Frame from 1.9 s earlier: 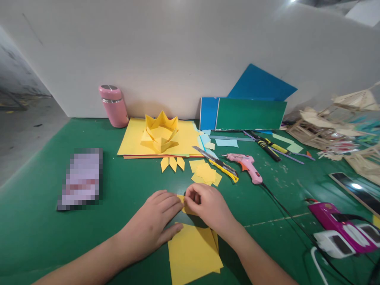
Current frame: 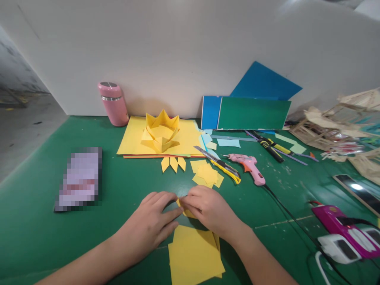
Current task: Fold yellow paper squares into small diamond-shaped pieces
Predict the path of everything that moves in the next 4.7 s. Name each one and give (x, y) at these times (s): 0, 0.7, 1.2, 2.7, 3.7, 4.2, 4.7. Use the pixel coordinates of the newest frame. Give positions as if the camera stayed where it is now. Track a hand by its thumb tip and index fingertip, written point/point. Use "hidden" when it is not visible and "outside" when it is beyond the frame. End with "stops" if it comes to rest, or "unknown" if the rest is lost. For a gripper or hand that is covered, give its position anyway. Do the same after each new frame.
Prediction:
folded yellow paper diamond: (186, 210) (187, 210) (186, 210) (185, 208) (187, 205) (180, 202) (179, 201)
left hand: (177, 218)/(182, 214) (176, 217)/(182, 213) (179, 219)/(182, 214) (177, 216)/(183, 215) (174, 213)/(181, 210) (169, 213)/(177, 211) (173, 203)/(173, 210)
right hand: (183, 201)/(182, 208) (182, 202)/(181, 209) (183, 202)/(182, 209) (186, 203)/(190, 211) (200, 202)/(202, 209) (182, 207)/(183, 208) (183, 203)/(184, 210)

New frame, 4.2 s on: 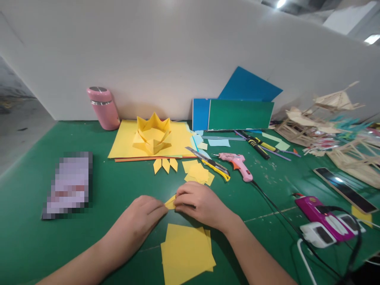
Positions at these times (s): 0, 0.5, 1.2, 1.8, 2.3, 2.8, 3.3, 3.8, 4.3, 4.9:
folded yellow paper diamond: (172, 203) (171, 202) (171, 203) (169, 201) (172, 186) (175, 196) (175, 195) (174, 197) (174, 197) (169, 195)
left hand: (161, 214)/(170, 212) (165, 204)/(166, 211) (165, 202)/(163, 208) (167, 201)/(164, 208) (170, 184)/(166, 185) (174, 193)/(171, 195) (172, 191)/(167, 192) (172, 192)/(166, 194) (172, 196)/(167, 195) (166, 196)/(160, 197)
right hand: (175, 207)/(175, 209) (176, 204)/(176, 211) (175, 202)/(170, 202) (171, 202)/(169, 205) (171, 190)/(177, 193) (175, 201)/(182, 203) (176, 201)/(183, 202) (175, 202)/(183, 204) (177, 200)/(185, 205) (176, 194)/(174, 203)

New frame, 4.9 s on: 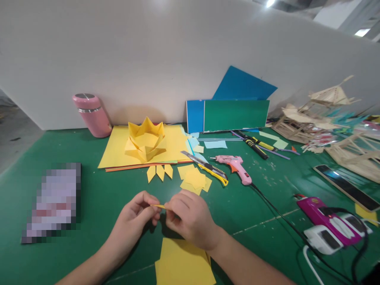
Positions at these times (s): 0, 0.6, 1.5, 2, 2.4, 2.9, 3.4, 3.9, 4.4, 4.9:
folded yellow paper diamond: (163, 207) (171, 203) (172, 206) (171, 207) (171, 212) (172, 218) (169, 215) (167, 219) stops
left hand: (160, 209)/(154, 210) (164, 204)/(160, 200) (169, 203)/(163, 209) (170, 208)/(163, 211) (169, 208)/(162, 219) (169, 203)/(162, 216) (168, 210)/(157, 219) (168, 214)/(159, 226) (166, 213)/(157, 218) (161, 211)/(153, 216)
right hand: (171, 206)/(169, 216) (170, 207)/(174, 209) (170, 213)/(176, 211) (165, 213)/(169, 211) (167, 219)/(174, 216) (158, 218)/(172, 213) (161, 220)/(170, 216) (166, 227)/(172, 222) (168, 225)/(173, 221) (163, 229)/(171, 224)

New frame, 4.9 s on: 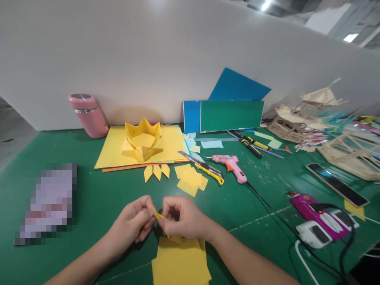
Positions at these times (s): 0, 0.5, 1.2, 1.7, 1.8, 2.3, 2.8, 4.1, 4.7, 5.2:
folded yellow paper diamond: (161, 219) (163, 216) (171, 227) (170, 229) (171, 230) (171, 227) (170, 229) (168, 209) (168, 209) (166, 205)
left hand: (157, 210)/(150, 215) (165, 208)/(155, 216) (168, 214)/(155, 221) (167, 213)/(154, 222) (166, 211)/(154, 222) (129, 190)/(129, 193) unknown
right hand: (159, 228)/(168, 223) (163, 225)/(170, 219) (156, 214)/(169, 216) (157, 216)/(167, 215) (160, 215)/(169, 215) (163, 210)/(170, 213) (163, 213)/(170, 215) (159, 211)/(163, 209) (159, 210)/(163, 211) (156, 210)/(161, 207)

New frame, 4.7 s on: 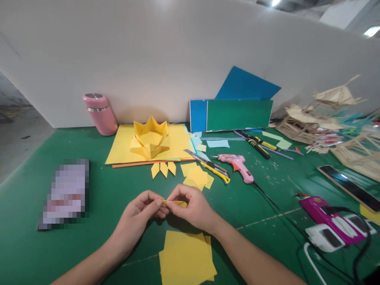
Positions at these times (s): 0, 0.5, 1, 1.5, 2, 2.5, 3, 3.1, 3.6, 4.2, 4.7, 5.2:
folded yellow paper diamond: (175, 203) (173, 199) (167, 198) (165, 202) (169, 208) (171, 211) (171, 212) (171, 212) (172, 214) (170, 214) (169, 209) (168, 202)
left hand: (167, 199)/(163, 205) (166, 195)/(159, 202) (168, 200)/(160, 201) (169, 201)/(161, 199) (168, 201)/(159, 198) (169, 204)/(161, 203) (168, 207)/(151, 202) (168, 208)/(151, 202) (170, 207)/(159, 200) (167, 202)/(162, 207) (166, 199)/(159, 204) (162, 195)/(155, 201)
right hand: (166, 205)/(170, 205) (164, 204)/(168, 202) (164, 201)/(170, 203) (167, 196)/(173, 205) (166, 198)/(170, 204) (166, 201)/(171, 205) (164, 205)/(170, 208) (163, 206)/(171, 208) (164, 208)/(171, 208) (166, 209)/(170, 208) (168, 207)/(170, 207) (160, 210)/(168, 201)

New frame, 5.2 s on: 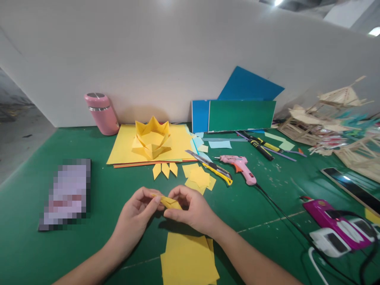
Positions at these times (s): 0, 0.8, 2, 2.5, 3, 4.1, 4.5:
folded yellow paper diamond: (170, 203) (175, 196) (140, 171) stops
yellow paper square: (189, 259) (189, 259) (189, 269) (181, 236) (171, 221) (168, 202) (167, 203)
yellow paper square: (192, 262) (192, 262) (193, 272) (183, 239) hidden (168, 243) (168, 243)
left hand: (164, 197)/(156, 202) (163, 194)/(159, 198) outside/(192, 278) (169, 227)/(181, 230) (177, 240)/(176, 204) (158, 207)/(165, 197) (168, 213)/(170, 205)
right hand: (162, 212)/(170, 203) (170, 198)/(172, 198) (138, 177)/(143, 170) (184, 203)/(184, 205) (178, 225)/(173, 204) (179, 208)/(170, 200) (174, 207)/(175, 209)

